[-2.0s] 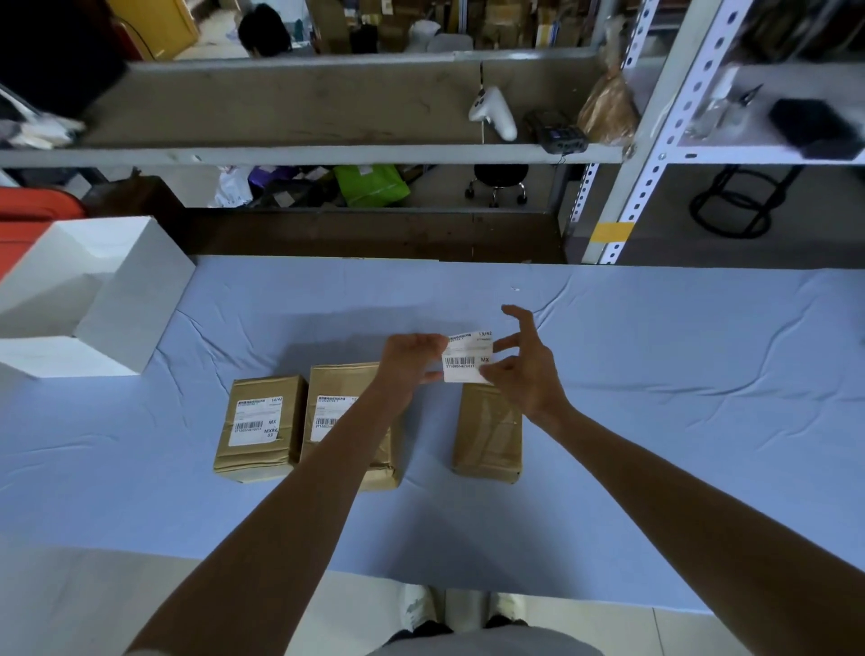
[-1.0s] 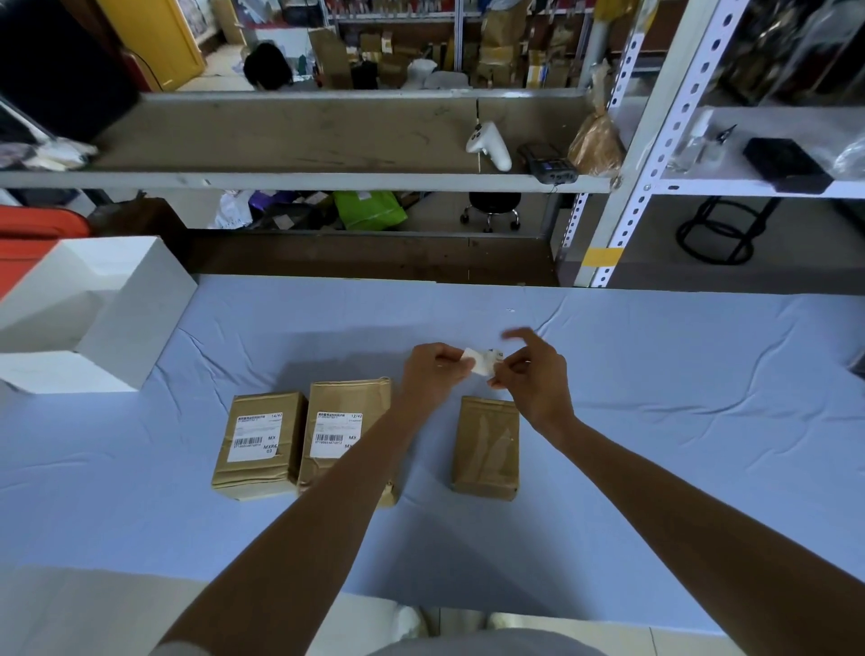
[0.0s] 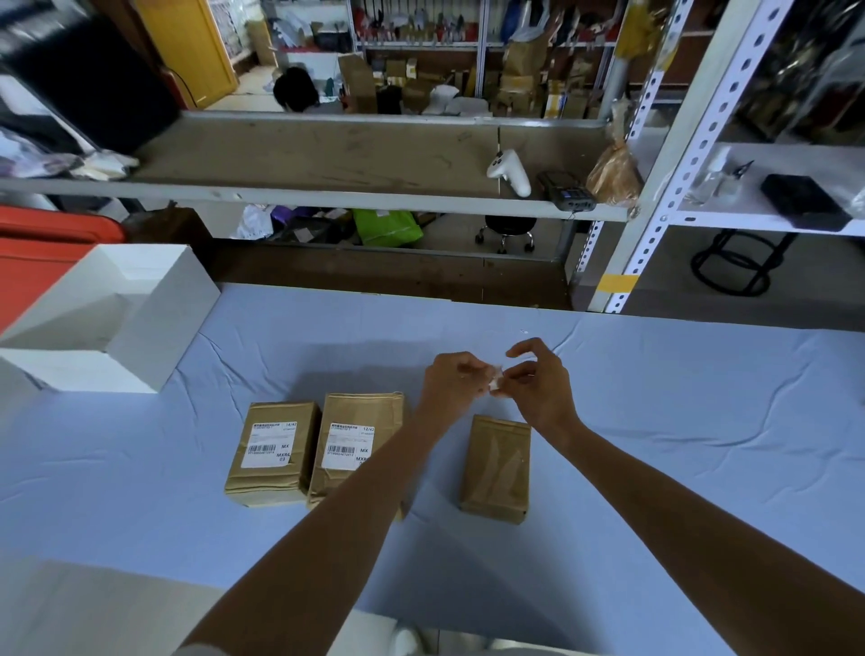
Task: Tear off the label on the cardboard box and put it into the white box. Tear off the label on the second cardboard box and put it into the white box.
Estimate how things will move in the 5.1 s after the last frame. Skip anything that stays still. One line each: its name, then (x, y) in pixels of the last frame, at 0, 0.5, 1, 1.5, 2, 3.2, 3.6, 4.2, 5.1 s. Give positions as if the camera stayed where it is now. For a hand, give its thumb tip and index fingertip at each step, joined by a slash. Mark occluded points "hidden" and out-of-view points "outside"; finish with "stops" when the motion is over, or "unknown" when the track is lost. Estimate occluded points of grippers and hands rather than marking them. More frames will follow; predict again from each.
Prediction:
white barcode shipping label: (495, 376) (495, 376) (481, 386) (463, 382) (423, 385) (133, 466) hidden hidden hidden
left hand: (491, 365)/(487, 371) (488, 379)/(485, 375) (483, 389)/(458, 369) (460, 383)/(440, 365) (425, 391)/(411, 375) (117, 478)/(132, 461) (61, 435)/(81, 412) (9, 385)/(34, 370) (26, 361)/(52, 354)
right hand: (496, 377)/(501, 361) (494, 377)/(491, 366) (482, 385)/(480, 381) (466, 371)/(465, 367) (425, 372)/(421, 374) (130, 469)/(144, 450) (109, 423)/(118, 404) (86, 322)/(77, 318) (93, 332)/(118, 312)

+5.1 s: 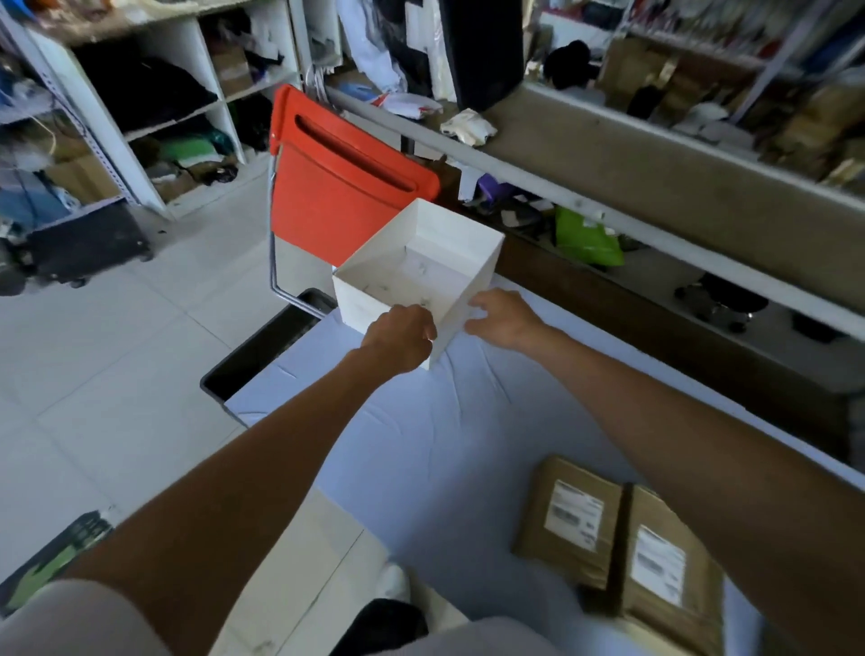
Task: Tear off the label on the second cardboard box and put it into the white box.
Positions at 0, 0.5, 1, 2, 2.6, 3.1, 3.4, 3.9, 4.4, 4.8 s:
large brown cardboard box: (670, 571) (670, 571) (670, 571) (670, 571) (661, 571) (725, 610) (722, 607) (727, 608) (726, 606) (720, 602)
left hand: (419, 339)/(433, 336) (598, 490)/(608, 483) (708, 565)/(719, 564) (753, 558)/(754, 560) (678, 562)/(680, 556) (695, 579)/(711, 570) (696, 604)/(706, 559) (703, 610)/(700, 558) (700, 609)/(697, 558) (689, 605)/(693, 558)
right hand: (461, 323)/(472, 304) (627, 503)/(625, 468) (766, 603)/(759, 568) (782, 629)/(783, 600) (699, 595)/(711, 589) (764, 638)/(776, 629) (770, 645)/(780, 626) outside/(809, 606) outside/(799, 604) outside/(782, 606)

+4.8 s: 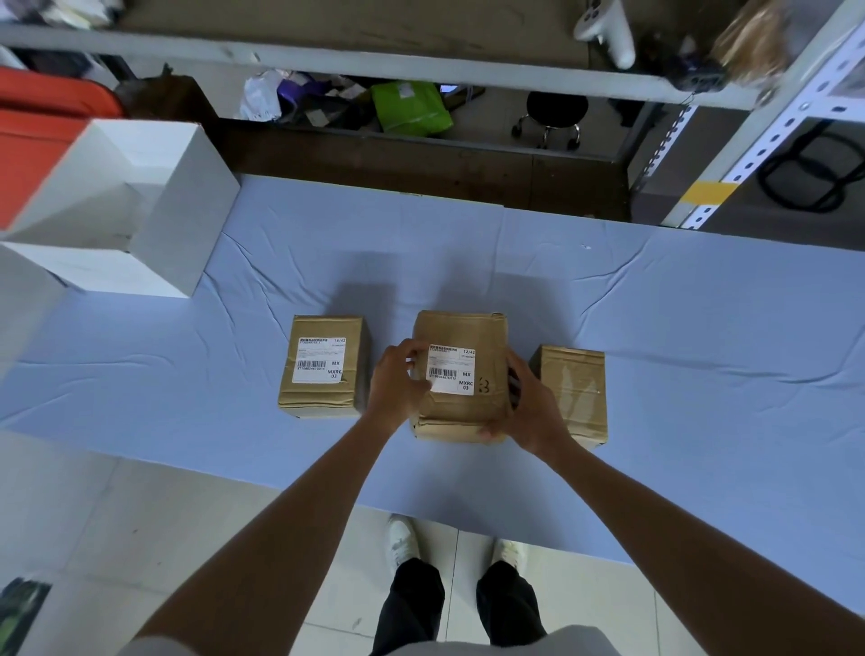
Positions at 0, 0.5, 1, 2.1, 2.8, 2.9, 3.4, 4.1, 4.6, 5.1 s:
left hand: (426, 386)/(426, 349) (423, 381)/(427, 348) (427, 377)/(432, 346) (431, 382)/(439, 369) (430, 388)/(440, 368) (434, 398)/(443, 391) (435, 355)/(429, 343) (427, 351)/(425, 341) (425, 341)/(422, 337) (422, 338)/(422, 339)

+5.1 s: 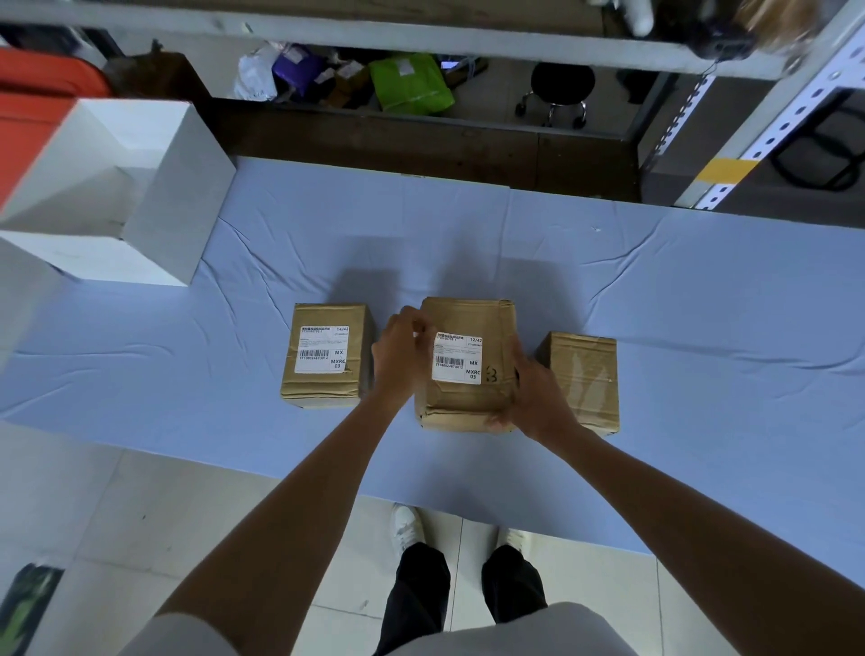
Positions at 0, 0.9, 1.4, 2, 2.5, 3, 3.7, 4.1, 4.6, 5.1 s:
left hand: (427, 326)/(427, 327) (436, 339)/(436, 329) (437, 336)/(434, 334) (431, 331)/(427, 338) (437, 336)/(435, 345) (440, 336)/(433, 344) (441, 335)/(433, 347) (442, 334)/(431, 346) (445, 334)/(436, 346) (449, 338)/(441, 348)

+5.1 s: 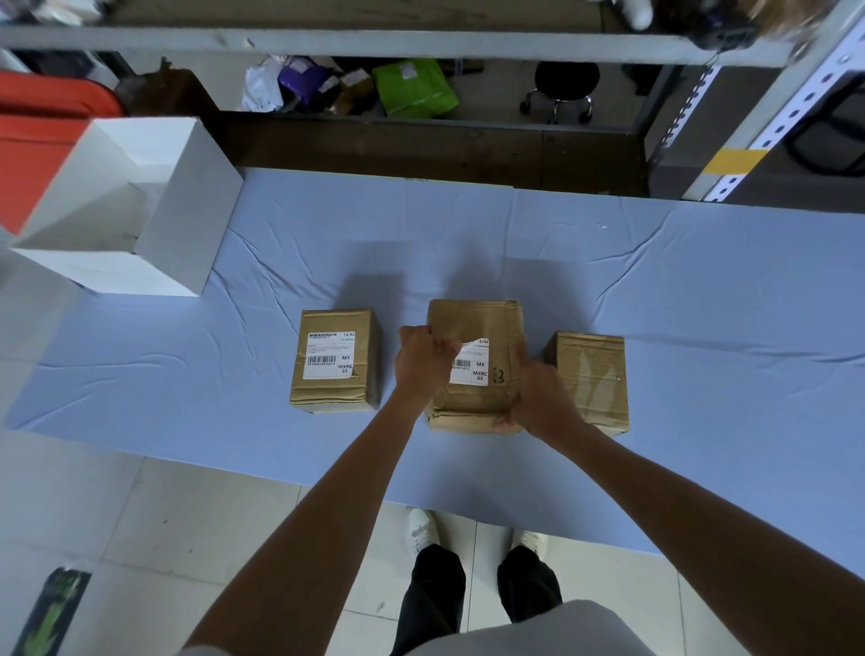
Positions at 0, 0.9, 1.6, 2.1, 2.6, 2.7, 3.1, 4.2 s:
left hand: (454, 341)/(446, 351) (458, 341)/(448, 353) (464, 339)/(451, 346) (466, 346)/(456, 348) (473, 350)/(457, 342) (473, 350)/(458, 341) (473, 352)/(460, 345) (469, 353)/(467, 356)

